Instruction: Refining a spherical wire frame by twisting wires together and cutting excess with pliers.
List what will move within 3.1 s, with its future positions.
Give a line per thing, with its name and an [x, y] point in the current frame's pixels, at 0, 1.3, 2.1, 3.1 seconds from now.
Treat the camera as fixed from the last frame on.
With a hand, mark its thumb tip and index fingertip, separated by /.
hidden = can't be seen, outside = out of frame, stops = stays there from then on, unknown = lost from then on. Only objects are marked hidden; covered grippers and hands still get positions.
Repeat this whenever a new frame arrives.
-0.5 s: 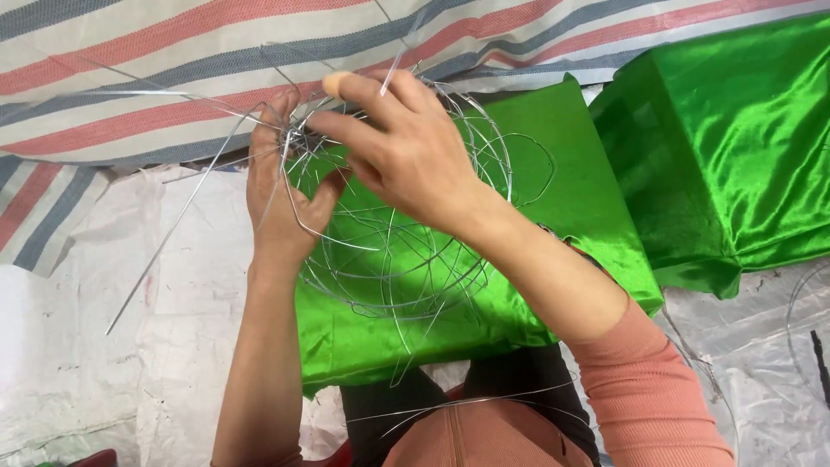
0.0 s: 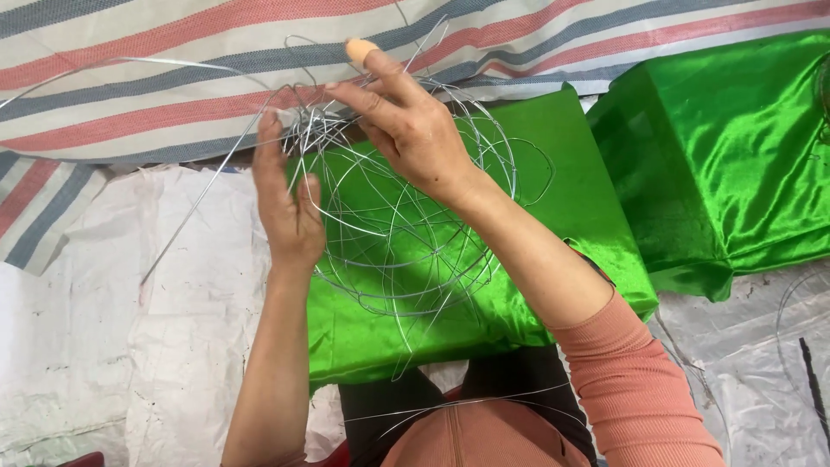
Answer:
left hand: [311, 175]/[271, 126] [379, 218]/[344, 178] [369, 344]/[366, 324] [391, 274]/[396, 267]
right hand: [371, 116]/[336, 88] [341, 153]/[345, 111] [518, 243]/[519, 223] [536, 219]/[538, 211]

